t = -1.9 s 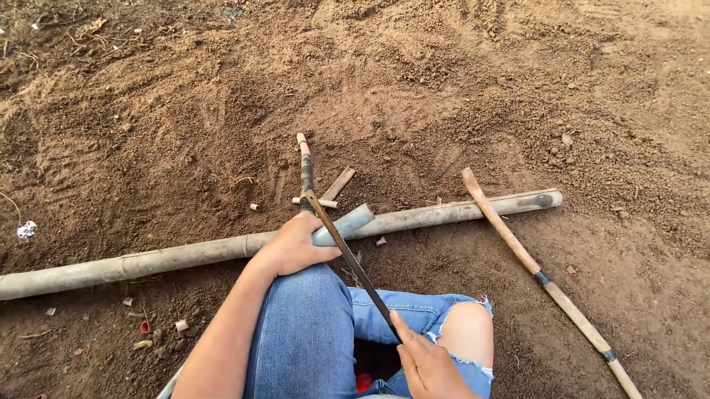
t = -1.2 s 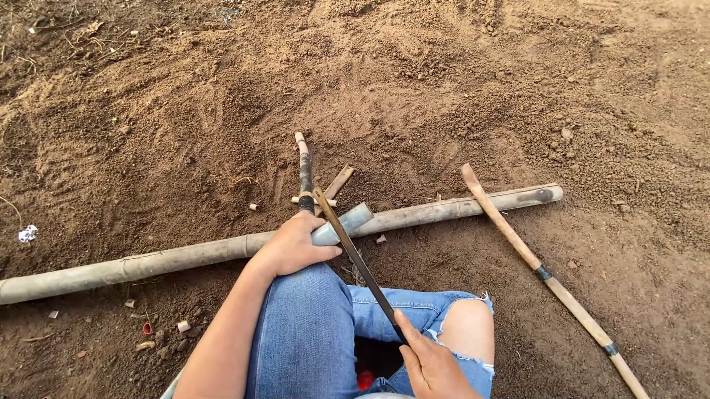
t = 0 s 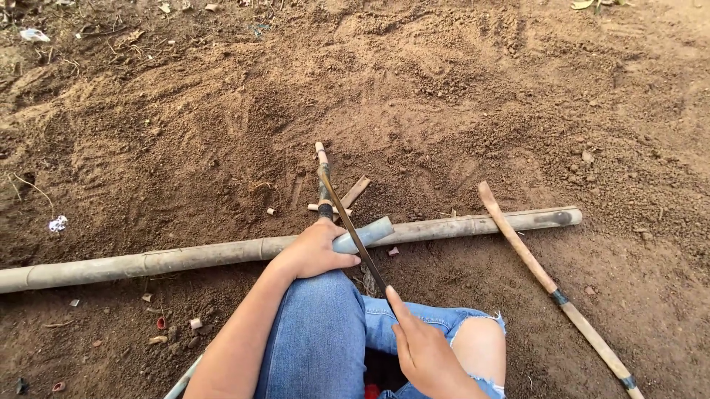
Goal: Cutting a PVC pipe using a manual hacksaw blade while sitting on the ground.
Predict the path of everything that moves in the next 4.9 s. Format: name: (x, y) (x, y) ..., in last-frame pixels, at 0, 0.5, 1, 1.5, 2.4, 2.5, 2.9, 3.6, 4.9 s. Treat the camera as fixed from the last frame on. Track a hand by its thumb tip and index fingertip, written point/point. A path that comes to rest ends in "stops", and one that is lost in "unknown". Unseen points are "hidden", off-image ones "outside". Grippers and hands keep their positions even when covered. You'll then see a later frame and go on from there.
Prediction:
grey PVC pipe with taped branch: (363, 236) (365, 237) (364, 238) (364, 238) (364, 240) (362, 240) (361, 240) (355, 240) (337, 243)
hacksaw blade with black grip: (359, 244) (357, 239) (356, 239) (356, 239) (367, 262) (363, 259) (359, 252) (360, 267) (348, 283)
left hand: (353, 262)/(350, 244) (354, 264)/(350, 248) (353, 266)/(350, 250) (352, 265)/(352, 247) (353, 267)/(349, 242) (350, 266)/(350, 250) (349, 268)/(349, 243) (342, 267)/(340, 257) (326, 271)/(340, 225)
right hand: (397, 331)/(392, 291) (387, 328)/(389, 286) (385, 331)/(387, 286) (385, 335)/(389, 289) (393, 363)/(402, 314) (392, 358)/(398, 309) (388, 352)/(397, 301) (385, 365)/(396, 316) (381, 375)/(385, 322)

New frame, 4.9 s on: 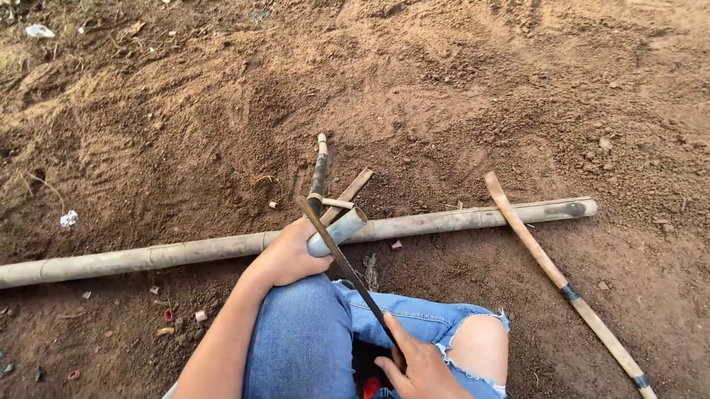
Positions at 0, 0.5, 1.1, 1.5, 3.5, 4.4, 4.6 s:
grey PVC pipe with taped branch: (336, 233) (300, 259) (306, 230) (320, 224) (330, 216) (310, 243) (304, 238)
hacksaw blade with black grip: (351, 273) (329, 297) (349, 274) (364, 278) (356, 229) (362, 259) (365, 262)
left hand: (324, 262)/(339, 215) (299, 292)/(291, 272) (297, 270)/(297, 252) (308, 262)/(304, 252) (322, 257)/(319, 238) (302, 287)/(291, 279) (297, 285)/(293, 273)
right hand: (382, 364)/(387, 312) (387, 364)/(376, 317) (410, 342)/(391, 321) (410, 334)/(394, 310) (418, 303)/(399, 286) (429, 332)/(410, 306) (431, 333)/(414, 311)

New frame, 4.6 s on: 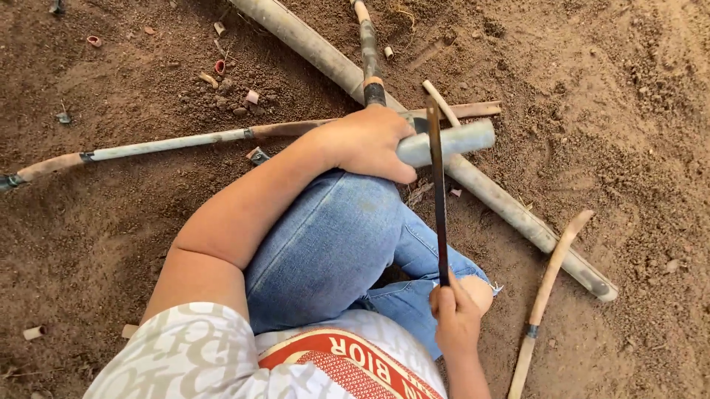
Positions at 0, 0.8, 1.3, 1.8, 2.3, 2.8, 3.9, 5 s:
grey PVC pipe with taped branch: (446, 143) (438, 152) (436, 152) (415, 148) (391, 124) (383, 124) (405, 142) (423, 139)
hacksaw blade with black grip: (439, 195) (424, 138) (427, 132) (400, 192) (383, 180) (386, 178) (393, 207) (473, 166)
left hand: (405, 177)/(399, 158) (398, 178)/(386, 158) (402, 179)/(392, 157) (384, 168)/(378, 155) (369, 155)/(359, 146) (363, 155)/(357, 143) (378, 169)/(369, 157) (386, 167)/(385, 151)
right hand: (444, 290)/(441, 262) (441, 249)/(431, 224) (431, 237)/(404, 245) (409, 252)/(394, 257) (400, 266)/(387, 272) (411, 262)/(396, 271) (402, 279)/(392, 287) (434, 260)/(411, 259)

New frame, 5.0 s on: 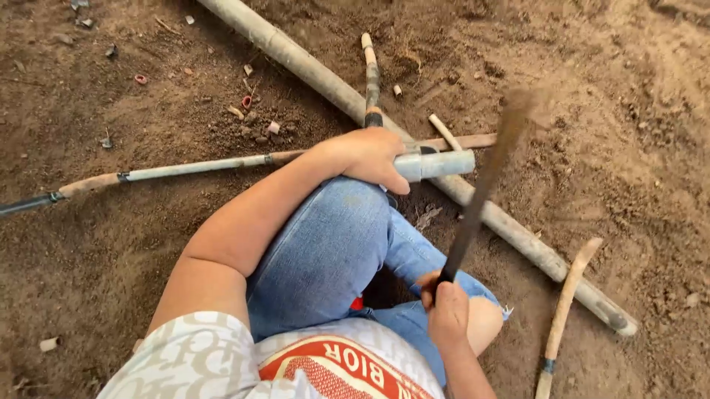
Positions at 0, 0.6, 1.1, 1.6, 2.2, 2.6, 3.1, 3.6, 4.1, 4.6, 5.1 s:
grey PVC pipe with taped branch: (434, 165) (429, 160) (430, 160) (429, 158) (430, 161) (423, 155) (409, 141) (407, 141) (406, 139) (407, 134) (419, 144)
hacksaw blade with black grip: (483, 191) (438, 189) (424, 201) (422, 211) (421, 219) (410, 198) (398, 181) (402, 189) (412, 214) (410, 205) (425, 212)
left hand: (398, 191)/(396, 175) (396, 188)/(396, 170) (397, 186)/(385, 167) (396, 187)/(383, 170) (396, 188)/(381, 172) (396, 183)/(384, 170) (387, 170)/(371, 161) (385, 169)/(378, 159) (386, 170)/(381, 155) (386, 165)/(382, 151) (398, 171)/(390, 159)
right hand: (446, 283)/(423, 282) (420, 286)/(432, 254) (423, 299)/(438, 268) (428, 301)/(436, 272) (424, 308)/(434, 277) (413, 289)/(425, 258) (412, 282)/(420, 252) (421, 298)/(425, 264) (436, 303)/(442, 275) (429, 306)/(433, 278) (436, 310)/(444, 282)

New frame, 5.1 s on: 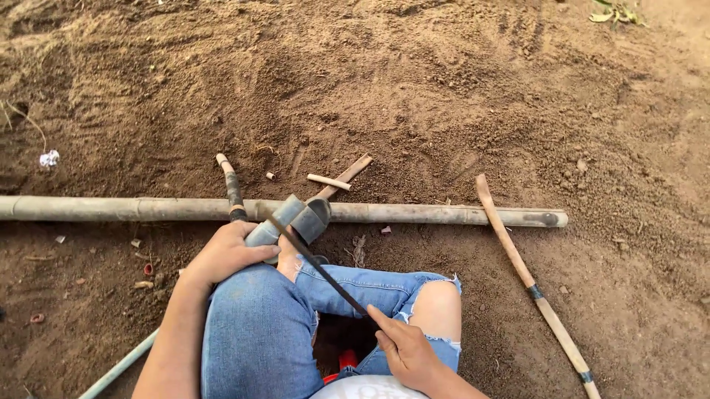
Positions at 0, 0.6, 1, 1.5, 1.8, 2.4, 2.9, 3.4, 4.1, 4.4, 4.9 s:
grey PVC pipe with taped branch: (275, 223) (278, 227) (278, 231) (283, 229) (286, 232) (281, 234) (277, 232) (281, 234) (276, 234) (269, 232) (282, 226)
hacksaw blade with black grip: (317, 266) (281, 241) (256, 221) (264, 220) (301, 259) (299, 264) (298, 267) (298, 265) (286, 258) (275, 253) (297, 255)
left hand: (270, 253)/(265, 247) (272, 258)/(268, 253) (269, 262)/(266, 257) (274, 259)/(270, 258) (276, 263)/(270, 261) (272, 266)/(266, 264) (272, 265)/(263, 260) (273, 265)/(269, 260) (270, 265)/(262, 261) (262, 263)/(253, 262) (272, 256)/(268, 250)
right hand: (380, 336)/(368, 309) (349, 312)/(333, 285) (318, 301)/(305, 264) (323, 312)/(317, 268) (349, 347)/(346, 301) (354, 353)/(349, 305) (355, 354)/(350, 309) (354, 354)/(348, 309) (347, 342)/(339, 298) (341, 342)/(333, 299) (351, 341)/(343, 294)

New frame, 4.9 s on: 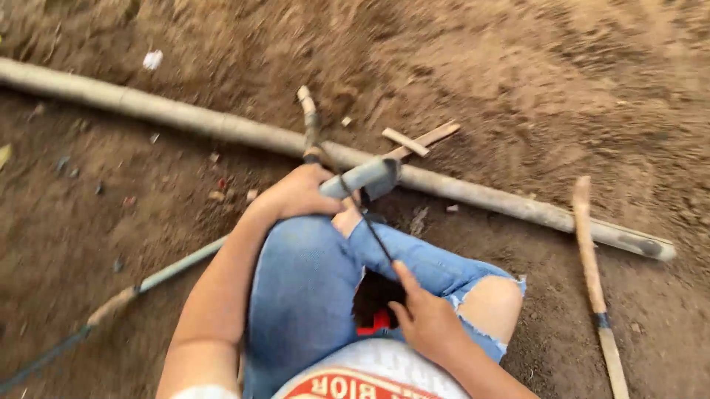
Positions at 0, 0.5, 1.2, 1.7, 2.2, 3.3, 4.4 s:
grey PVC pipe with taped branch: (354, 180) (367, 180) stops
hacksaw blade with black grip: (361, 212) (378, 210) (389, 226) (391, 229) (376, 204) (367, 194) (369, 202)
left hand: (339, 209)/(335, 201) (350, 210)/(340, 202) (349, 213)/(341, 202) (351, 210)/(343, 203) (351, 213)/(345, 205) (351, 213)/(352, 197) (346, 213)/(338, 204)
right hand: (397, 309)/(399, 262) (408, 309)/(414, 267) (418, 321)/(427, 282) (416, 323)/(426, 283) (402, 309)/(411, 266) (391, 301)/(402, 252) (395, 307)/(403, 262)

